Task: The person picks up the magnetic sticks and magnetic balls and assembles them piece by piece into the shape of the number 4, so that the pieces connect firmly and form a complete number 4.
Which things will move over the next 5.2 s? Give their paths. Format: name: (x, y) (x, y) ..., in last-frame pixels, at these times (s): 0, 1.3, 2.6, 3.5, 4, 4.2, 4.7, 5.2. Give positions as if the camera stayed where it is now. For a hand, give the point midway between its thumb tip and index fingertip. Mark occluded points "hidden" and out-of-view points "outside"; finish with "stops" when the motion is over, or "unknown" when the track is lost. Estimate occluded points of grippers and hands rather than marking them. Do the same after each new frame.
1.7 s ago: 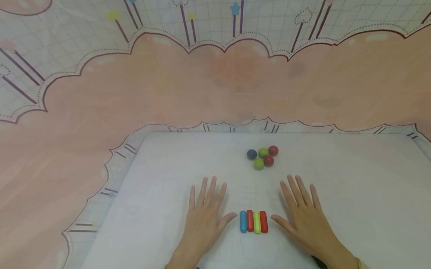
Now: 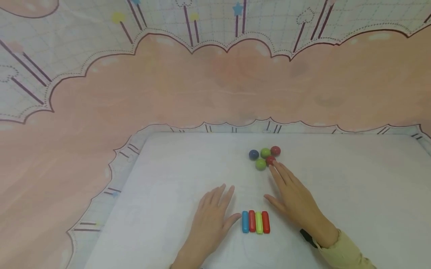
left hand: (233, 202) (240, 209) (245, 218) (244, 221) (242, 222) (242, 221) (241, 220) (240, 218)
right hand: (263, 182) (257, 172) (254, 168) stops

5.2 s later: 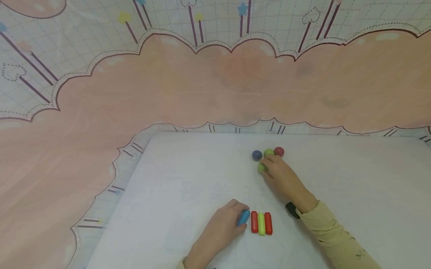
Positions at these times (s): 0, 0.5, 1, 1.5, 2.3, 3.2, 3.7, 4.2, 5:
blue magnetic stick: (243, 218) (242, 215) (243, 211) (243, 207) (247, 199) (253, 193) (255, 193) (256, 192) (259, 191)
green magnetic ball: (263, 168) (264, 169) (266, 171) (269, 174) (270, 179) (269, 184) (268, 186) (270, 187) (272, 189)
left hand: (243, 218) (242, 216) (242, 211) (242, 205) (245, 198) (251, 193) (252, 194) stops
right hand: (257, 168) (259, 170) (262, 172) (265, 175) (266, 181) (264, 188) (263, 189) (264, 189) (266, 191)

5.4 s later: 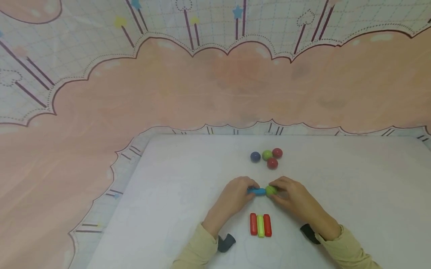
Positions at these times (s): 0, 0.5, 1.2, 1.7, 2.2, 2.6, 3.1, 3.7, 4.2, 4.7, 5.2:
dark blue magnetic ball: (255, 157) (255, 157) (255, 157) (255, 157) (255, 157) (255, 157) (255, 157) (253, 157) (250, 159) (244, 165) (240, 170)
left hand: (252, 192) (250, 189) (247, 179) (247, 164) (249, 157) (253, 154) (254, 156) (251, 157) (248, 159) (242, 164) (237, 170)

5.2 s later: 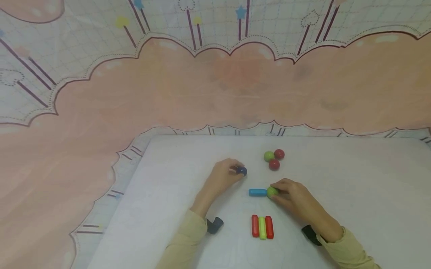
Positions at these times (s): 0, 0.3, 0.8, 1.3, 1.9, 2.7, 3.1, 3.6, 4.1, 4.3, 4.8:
dark blue magnetic ball: (242, 171) (239, 176) (240, 185) (239, 188) stops
left hand: (239, 171) (237, 176) (237, 185) (237, 188) stops
right hand: (266, 193) (266, 193) (266, 194) (266, 193) (265, 193) (263, 193) (263, 193) (263, 193) (258, 199) (255, 202) (250, 213)

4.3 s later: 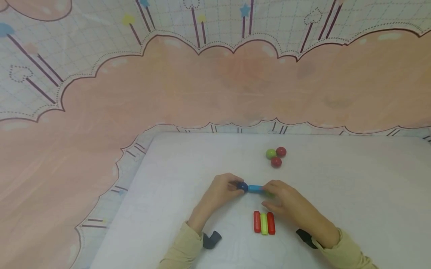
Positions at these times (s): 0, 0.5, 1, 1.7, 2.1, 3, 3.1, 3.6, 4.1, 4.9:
red magnetic stick: (257, 222) (257, 222) (257, 222) (257, 221) (257, 221) (256, 216) (255, 215) (256, 208) (256, 199) (254, 187)
right hand: (257, 199) (253, 209) (248, 219) (248, 222) (249, 223) (248, 218) (248, 218) (249, 209) (248, 201) (247, 189)

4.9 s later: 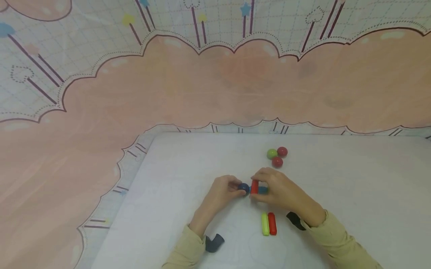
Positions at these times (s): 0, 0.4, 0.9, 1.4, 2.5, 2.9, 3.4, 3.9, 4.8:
red magnetic stick: (255, 188) (253, 182) (252, 179) (250, 175) (247, 174) (246, 174) stops
right hand: (247, 189) (246, 185) (244, 180) (243, 176) (239, 175) stops

